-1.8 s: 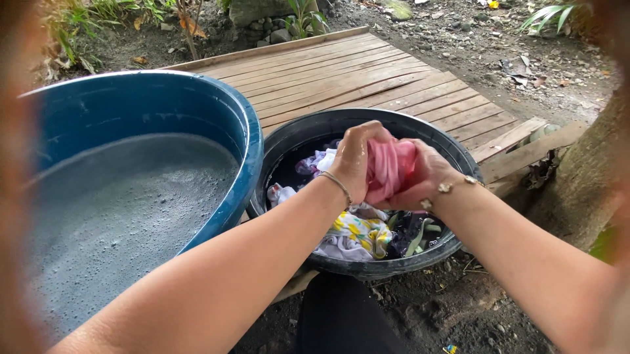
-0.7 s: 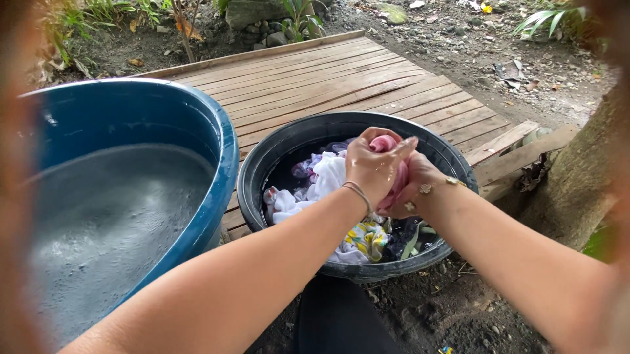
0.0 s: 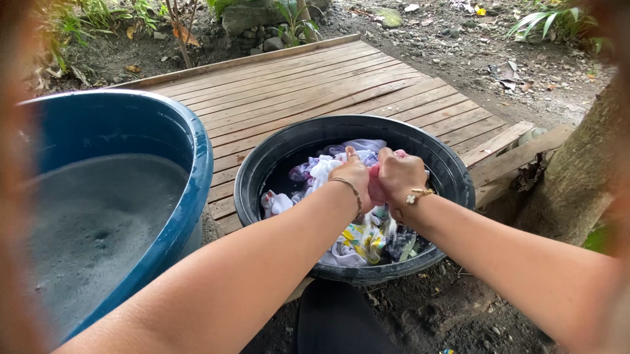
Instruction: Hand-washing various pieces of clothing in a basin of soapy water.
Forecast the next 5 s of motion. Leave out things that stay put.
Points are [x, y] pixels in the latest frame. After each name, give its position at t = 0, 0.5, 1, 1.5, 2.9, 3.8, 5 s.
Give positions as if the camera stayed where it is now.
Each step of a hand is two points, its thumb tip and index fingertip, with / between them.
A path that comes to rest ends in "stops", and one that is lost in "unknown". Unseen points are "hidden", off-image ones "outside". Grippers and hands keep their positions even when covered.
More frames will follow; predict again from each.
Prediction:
pink cloth: [377, 181] [374, 184] [374, 170] [382, 181] [364, 179] [361, 186] [359, 220]
left hand: [347, 146]/[361, 168] [349, 162]/[365, 169] [385, 136]/[369, 143] [405, 152]/[395, 153] [341, 160]/[361, 167] [350, 171]/[366, 176] [334, 170]/[353, 187]
right hand: [383, 153]/[382, 164] [378, 151]/[373, 167] [392, 127]/[364, 154] [377, 157]/[358, 173] [365, 158]/[371, 173] [358, 166]/[367, 180] [353, 184]/[360, 197]

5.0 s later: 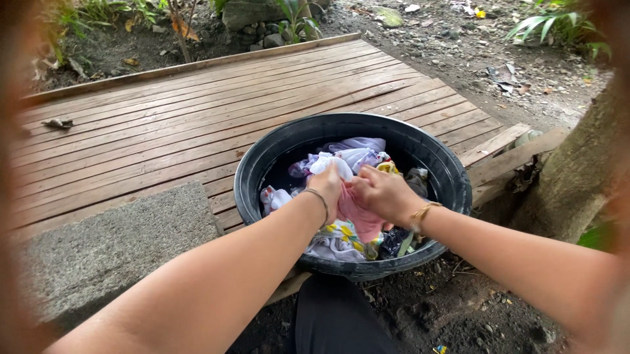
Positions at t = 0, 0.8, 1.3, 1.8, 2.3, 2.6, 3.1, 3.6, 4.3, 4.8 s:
pink cloth: [361, 214] [364, 208] [428, 193] [419, 211] [372, 210] [371, 125] [368, 183] [358, 176] [394, 198] [388, 228]
left hand: [337, 166]/[355, 182] [329, 151]/[333, 183] [338, 226]/[336, 212] [333, 230]/[330, 227] [358, 238]/[349, 192] [369, 203]/[362, 191] [323, 123]/[329, 138] [337, 117]/[350, 142] [329, 217]/[315, 194] [325, 223]/[310, 210]
right hand: [356, 179]/[363, 192] [381, 184]/[373, 189] [419, 181]/[424, 178] [400, 256]/[410, 258] [353, 163]/[349, 179] [396, 69]/[383, 86] [338, 165]/[335, 197] [352, 166]/[338, 180] [445, 141]/[448, 159] [396, 262]/[397, 256]

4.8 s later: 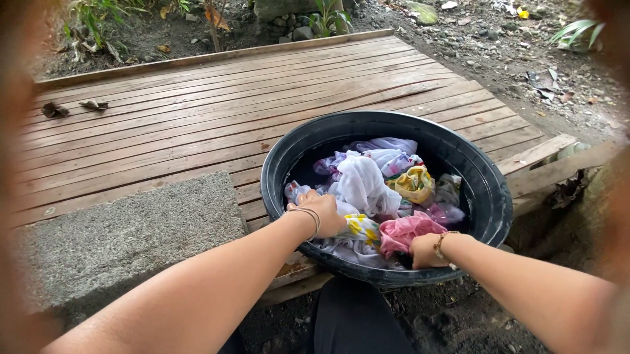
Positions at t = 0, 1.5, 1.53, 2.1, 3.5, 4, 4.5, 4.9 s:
pink cloth: [408, 232] [391, 157] [389, 159] [385, 172] [385, 186] [423, 218] [430, 232] [439, 221]
left hand: [346, 223]/[330, 208] [383, 122]/[381, 121] [379, 122]/[378, 124] [360, 143]/[368, 158] [386, 167]/[402, 179] [399, 176]/[388, 186] [394, 216]/[387, 177] [395, 198]/[385, 153]
right hand: [416, 268]/[416, 262] [386, 125]/[377, 130] [385, 124]/[377, 131] [385, 145]/[394, 160] [378, 163]/[392, 175] [438, 181]/[454, 195] [434, 253]/[432, 226] [414, 269]/[414, 236]

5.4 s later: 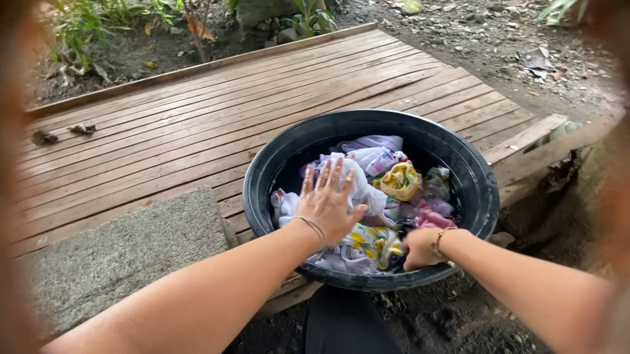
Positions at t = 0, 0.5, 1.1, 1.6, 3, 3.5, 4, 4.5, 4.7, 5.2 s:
pink cloth: [429, 218] [434, 219] [414, 229] [396, 196] [376, 197] [378, 198] [409, 229] [408, 233] stops
blue plastic basin: hidden hidden hidden hidden hidden [95, 207] [95, 207] [114, 169] [110, 182] [123, 203]
left hand: [364, 208]/[351, 167] [370, 214]/[356, 175] [354, 225]/[346, 183] [395, 235]/[378, 186] [377, 143]/[365, 162] [392, 162]/[372, 173] [265, 150]/[215, 109] [135, 167]/[120, 165] [160, 159]/[149, 155] [238, 164]/[219, 151]
right hand: [409, 270]/[416, 263] [406, 248]/[410, 250] [392, 254]/[404, 249] [399, 163]/[397, 174] [369, 165]/[374, 172] [374, 171]/[384, 181] [424, 195]/[428, 204] [412, 202]/[419, 209] [410, 202]/[419, 209] [399, 206]/[415, 202]

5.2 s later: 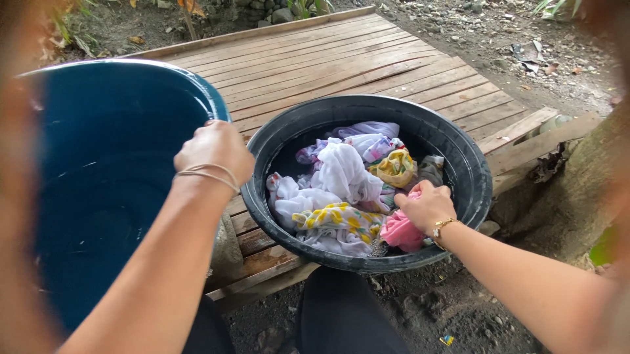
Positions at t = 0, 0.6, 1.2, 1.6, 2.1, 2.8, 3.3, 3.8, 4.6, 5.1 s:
pink cloth: [404, 229] [393, 236] [389, 243] [404, 239] [404, 233] [404, 222] [398, 172] [383, 201] [390, 148] [395, 142]
blue plastic basin: [113, 192] [103, 208] [86, 211] [113, 200] stops
left hand: [236, 152]/[215, 139] [264, 148]/[230, 120] [294, 159]/[250, 110] [334, 168]/[315, 109] [328, 183]/[312, 136] [352, 222]/[339, 174] [360, 155]/[360, 161] [348, 183]/[333, 163] [394, 199]/[369, 158] [385, 156]/[386, 139]
right hand: [399, 199]/[415, 195] [391, 238]/[393, 212] [383, 254]/[385, 233] [390, 253]/[402, 243] [382, 200]/[389, 206] [392, 195]/[402, 205] [404, 138]/[384, 147] [431, 187]/[430, 190] [390, 109]/[388, 113] [398, 130]/[380, 158]

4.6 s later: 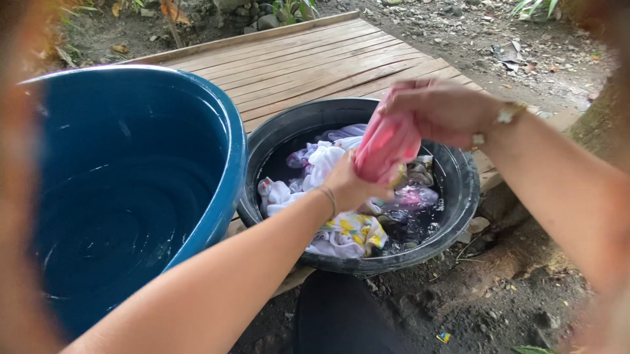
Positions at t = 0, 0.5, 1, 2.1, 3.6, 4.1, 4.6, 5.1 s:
pink cloth: [387, 146] [392, 140] [380, 127] [376, 161] [366, 162] [366, 169] [370, 153] [169, 162]
left hand: [392, 196]/[367, 157] [382, 154]/[383, 137] [403, 116]/[382, 89] [388, 151]/[385, 157] [383, 161]/[379, 164] [383, 167]/[378, 168] [354, 135]/[357, 142] [217, 118]/[184, 101]
right hand: [386, 107]/[385, 111] [394, 128]/[378, 156] [368, 111]/[354, 118] [365, 145]/[385, 144] [356, 146]/[376, 149] [355, 154]/[369, 153] [364, 134]/[377, 142] [391, 250]/[385, 232]

